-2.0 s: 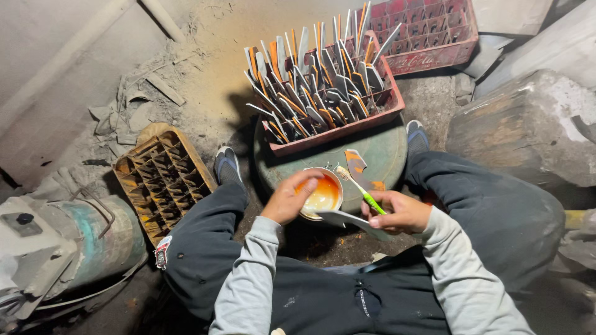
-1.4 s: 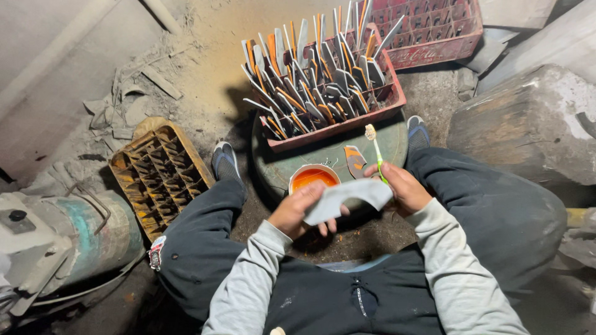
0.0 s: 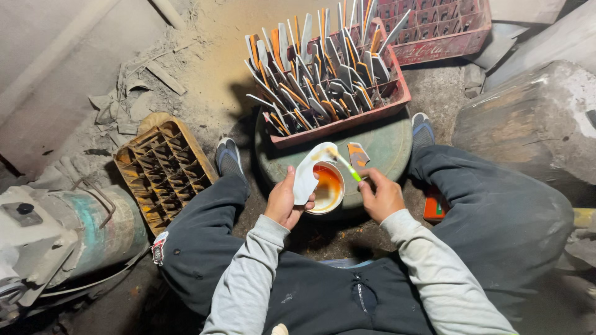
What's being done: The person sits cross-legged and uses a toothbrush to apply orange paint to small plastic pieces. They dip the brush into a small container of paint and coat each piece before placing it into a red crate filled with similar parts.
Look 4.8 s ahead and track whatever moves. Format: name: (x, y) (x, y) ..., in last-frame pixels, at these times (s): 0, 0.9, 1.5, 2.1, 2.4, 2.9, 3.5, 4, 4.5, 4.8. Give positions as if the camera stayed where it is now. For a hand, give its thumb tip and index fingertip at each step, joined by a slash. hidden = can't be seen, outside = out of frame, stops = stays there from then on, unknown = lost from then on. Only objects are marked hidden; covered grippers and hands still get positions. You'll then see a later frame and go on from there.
green and white toothbrush: (350, 168) (360, 161) (330, 172) (346, 159) (343, 165) (353, 156) (347, 163) (327, 182) (370, 155) (326, 185)
right hand: (360, 183)/(359, 175) (369, 177)/(368, 171) (342, 188)/(339, 179) (356, 178)/(354, 169) (353, 178)/(351, 169) (365, 173)/(364, 164) (358, 180)/(357, 170) (344, 193)/(340, 183) (378, 170)/(377, 162) (344, 194)/(339, 185)

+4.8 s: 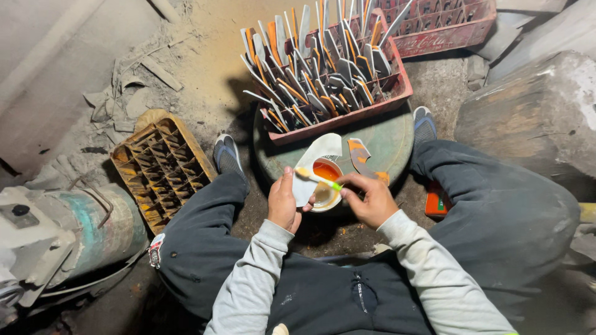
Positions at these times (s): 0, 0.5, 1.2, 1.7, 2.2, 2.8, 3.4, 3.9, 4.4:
green and white toothbrush: (326, 182) (350, 162) (352, 169) (369, 190) (341, 176) (358, 177) (337, 187) (344, 175) (360, 162)
curved white plastic piece: (307, 164) (311, 168) (325, 166) (357, 217) (298, 169) (294, 171) (307, 171) (309, 173) (314, 174)
left hand: (287, 168)/(307, 173) (289, 170)/(310, 167) (307, 174)/(313, 168) (332, 220)/(355, 196) (282, 192)/(284, 171) (284, 191)/(285, 172) (300, 194)/(297, 172) (302, 194)/(300, 174) (305, 193)/(303, 172)
right hand: (345, 191)/(339, 182) (361, 176)/(360, 169) (332, 189)/(333, 194) (376, 215)/(374, 216) (354, 189)/(355, 179) (376, 184)/(376, 182) (358, 193)/(355, 184) (363, 184)/(362, 174) (374, 173)/(375, 164)

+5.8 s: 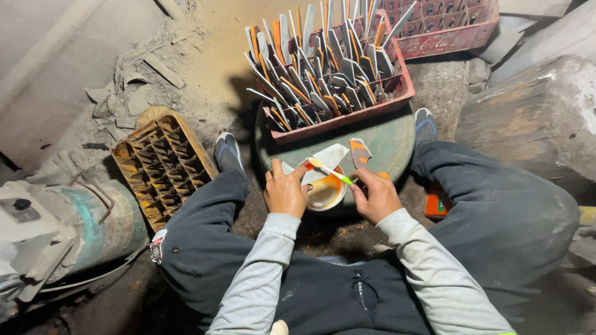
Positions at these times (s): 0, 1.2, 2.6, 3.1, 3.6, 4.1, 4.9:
green and white toothbrush: (336, 174) (380, 153) (383, 146) (433, 24) (396, 53) (385, 71) (402, 113)
curved white plastic piece: (317, 167) (313, 165) (354, 174) (410, 59) (397, 69) (384, 81) (385, 83)
left hand: (308, 188)/(306, 167) (302, 184)/(300, 166) (354, 206)/(345, 181) (344, 192)/(317, 149) (348, 192)/(326, 147) (347, 194)/(325, 147) (344, 190)/(328, 161)
right hand: (356, 183)/(355, 173) (395, 167)/(396, 163) (355, 178)/(353, 156) (408, 72)/(407, 49) (402, 86)/(387, 69) (395, 97)/(380, 83) (392, 142)/(391, 123)

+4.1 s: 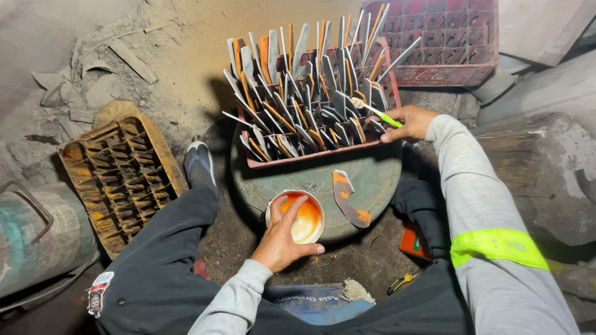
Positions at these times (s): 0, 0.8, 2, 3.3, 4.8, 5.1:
green and white toothbrush: (377, 113) (390, 164) (337, 211) (315, 224) (332, 219) (315, 232)
curved orange and grey plastic piece: (345, 200) (345, 200) (316, 205) (281, 215) stops
left hand: (322, 253)/(303, 197) (319, 248)/(306, 210) (307, 233)/(308, 226) (264, 210)/(270, 210) (256, 214)/(262, 212) (253, 213)/(260, 211)
right hand: (385, 143)/(371, 123) (375, 193)/(377, 171) (311, 242)/(319, 224) (328, 238)/(329, 231) (343, 237)/(342, 229) (332, 247)/(330, 239)

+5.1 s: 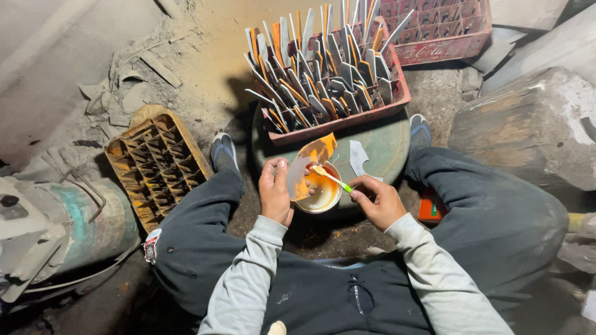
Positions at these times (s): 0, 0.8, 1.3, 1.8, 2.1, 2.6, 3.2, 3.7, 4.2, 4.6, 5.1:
green and white toothbrush: (337, 181) (370, 154) (357, 162) (357, 161) (335, 173) (321, 190) (338, 177) (346, 168) (366, 156) (348, 179) (368, 185)
curved orange and grey plastic piece: (304, 163) (309, 167) (307, 162) (315, 166) (314, 166) (310, 165) (310, 164) (313, 168) (315, 164) (313, 162) (351, 210)
left hand: (282, 163)/(287, 163) (288, 164)/(295, 166) (289, 164)/(293, 166) (296, 168)/(297, 166) (297, 167)/(297, 165) (291, 166)/(291, 164) (290, 169)/(290, 166) (293, 168)/(293, 166) (293, 167)/(293, 163) (300, 173)/(293, 157) (325, 217)/(346, 183)
right hand: (354, 193)/(352, 186) (378, 169)/(379, 163) (364, 182)/(363, 176) (364, 176)/(363, 173) (342, 191)/(341, 185) (333, 204)/(332, 198) (340, 195)/(342, 190) (350, 187)/(350, 181) (367, 174)/(367, 171) (331, 198)/(328, 204) (368, 206)/(364, 212)

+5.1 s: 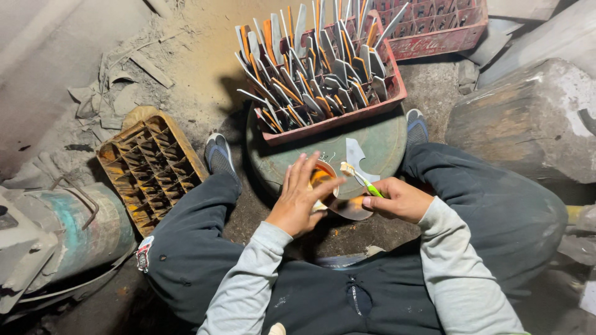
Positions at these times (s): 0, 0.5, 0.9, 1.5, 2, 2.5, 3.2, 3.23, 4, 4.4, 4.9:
green and white toothbrush: (364, 182) (367, 156) (334, 189) (338, 182) (355, 164) (339, 180) (332, 193) (331, 194) (366, 157) (333, 181) (351, 190)
curved orange and grey plastic piece: (348, 207) (325, 188) (303, 169) (308, 177) (310, 177) (315, 177) (316, 175) (316, 176) (323, 176) (297, 158) (269, 143)
left hand: (322, 215)/(342, 181) (304, 211)/(313, 188) (287, 197)/(291, 172) (293, 198)/(296, 182) (293, 198)/(297, 182) (294, 195)/(304, 183) (293, 194)/(301, 181) (293, 194)/(301, 181) (310, 201)/(311, 178) (287, 189)/(283, 161) (270, 183)/(259, 163)
right hand: (365, 203)/(361, 209) (374, 170)/(376, 171) (346, 196)/(341, 189) (355, 190)/(354, 181) (368, 179)/(366, 169) (363, 183)/(360, 173) (352, 197)/(348, 187) (353, 196)/(349, 186) (379, 172)/(379, 162) (349, 194)/(345, 186) (372, 195)/(369, 191)

